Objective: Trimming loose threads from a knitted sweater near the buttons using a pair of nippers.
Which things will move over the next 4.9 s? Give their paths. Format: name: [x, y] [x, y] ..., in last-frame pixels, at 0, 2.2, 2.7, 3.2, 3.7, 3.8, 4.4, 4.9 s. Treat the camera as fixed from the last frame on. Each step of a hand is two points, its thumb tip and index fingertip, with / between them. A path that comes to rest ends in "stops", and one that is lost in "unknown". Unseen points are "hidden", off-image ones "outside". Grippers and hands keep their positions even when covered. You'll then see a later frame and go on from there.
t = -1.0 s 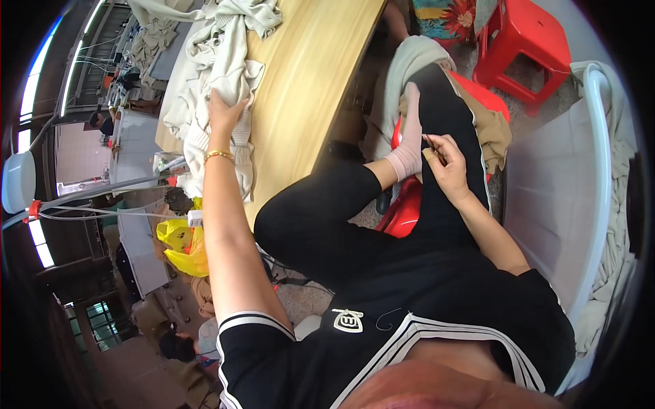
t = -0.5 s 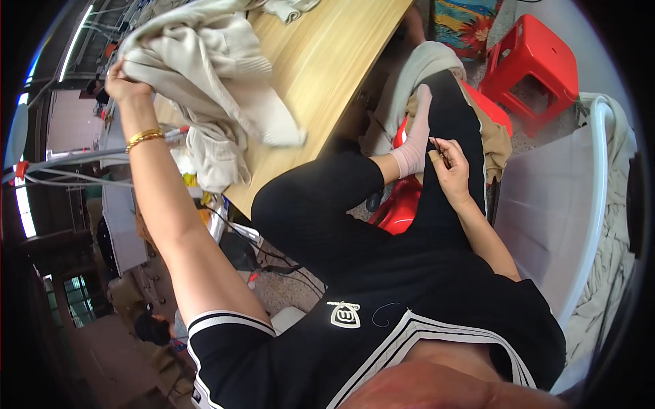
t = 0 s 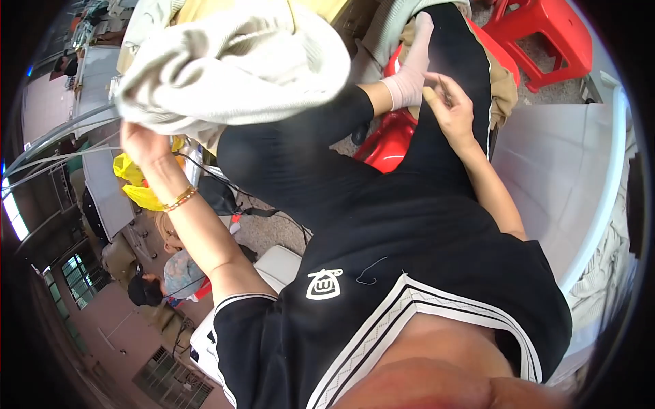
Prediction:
cream knitted button-up sweater: [233, 70] outside [255, 139] [247, 157] [242, 162] [242, 162] [237, 166] [236, 171]
metal thread nippers: [440, 90] hidden hidden hidden [230, 161] [228, 160] [222, 168] [219, 180]
left hand: [124, 107]/[132, 87] [192, 81]/[209, 58] [228, 186]/[225, 177] [252, 181]/[228, 171] [239, 184]/[225, 171] [238, 182]/[225, 170] [227, 186]/[224, 171] [227, 181]/[223, 171]

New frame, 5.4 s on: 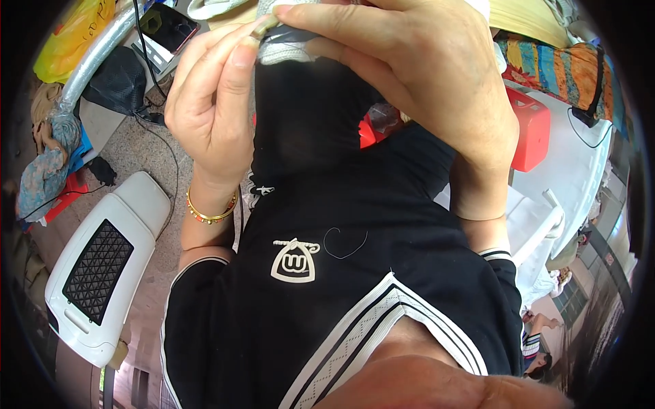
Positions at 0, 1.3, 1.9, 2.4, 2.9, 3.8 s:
cream knitted button-up sweater: [285, 43] outside outside outside outside outside
metal thread nippers: [299, 35] [434, 44] [445, 24] outside [398, 2] [406, 3]
left hand: [245, 45]/[256, 25] [331, 20]/outside outside outside outside outside
right hand: [313, 26]/[287, 1] [423, 59]/[434, 12] [431, 34]/outside [415, 19]/outside [414, 27]/outside [430, 24]/[423, 7]

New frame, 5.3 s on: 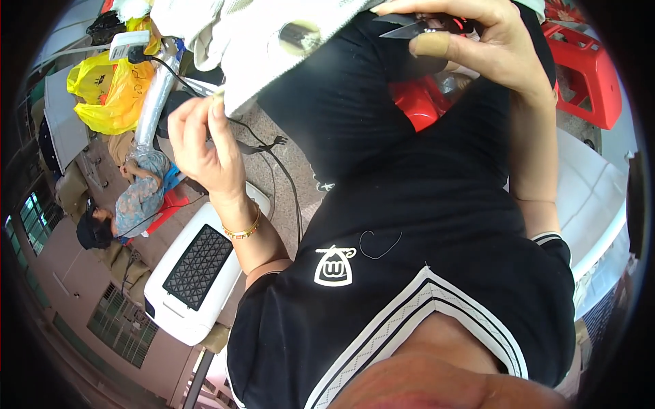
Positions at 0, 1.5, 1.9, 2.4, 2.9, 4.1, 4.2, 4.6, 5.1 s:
cream knitted button-up sweater: [266, 36] [259, 16] [267, 24] outside outside [279, 31] [280, 31] [277, 14] [267, 40]
metal thread nippers: [420, 26] [358, 15] [361, 16] [394, 21] [383, 20] [312, 7] [304, 8] outside [414, 17]
left hand: [216, 103]/[212, 94] [286, 53]/[278, 41] [323, 75]/[317, 68] [276, 33]/[255, 19] [245, 20]/[236, 9] outside outside [262, 108]/[261, 86] [217, 107]/[216, 84]
right hand: [415, 57]/[385, 14] [357, 32]/outside [375, 40]/outside [393, 51]/outside [383, 49]/outside [342, 13]/outside [339, 9]/outside [428, 11]/outside [424, 41]/outside

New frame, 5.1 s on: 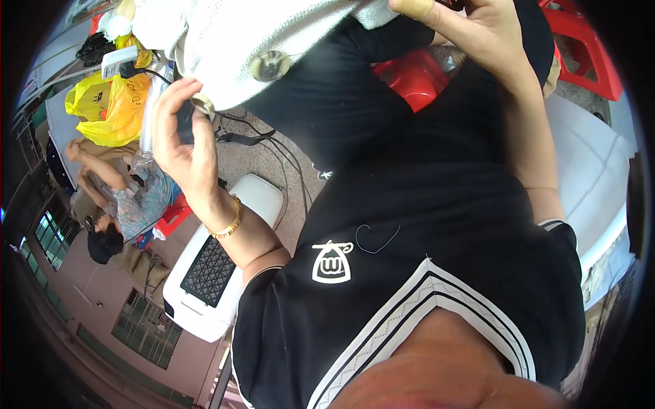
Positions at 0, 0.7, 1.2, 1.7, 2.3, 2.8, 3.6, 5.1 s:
cream knitted button-up sweater: [241, 36] [236, 36] [216, 45] [218, 50] [220, 55] [217, 55] [216, 54] [278, 40]
metal thread nippers: outside [348, 25] [282, 42] [286, 48] [279, 55] [275, 67] [273, 73] [377, 78]
left hand: [200, 108]/[195, 87] [266, 74]/[254, 51] [259, 76]/[248, 47] [277, 80]/[250, 53] [278, 85]/[245, 58] [283, 85]/[250, 58] [275, 82]/[246, 56] [204, 67]/[195, 45]
right hand: [394, 8]/outside [363, 44]/[324, 0] [304, 37]/[272, 16] [307, 47]/[275, 24] [295, 47]/[272, 31] [281, 57]/[297, 33] [281, 66]/[303, 28] [370, 77]/[354, 46]

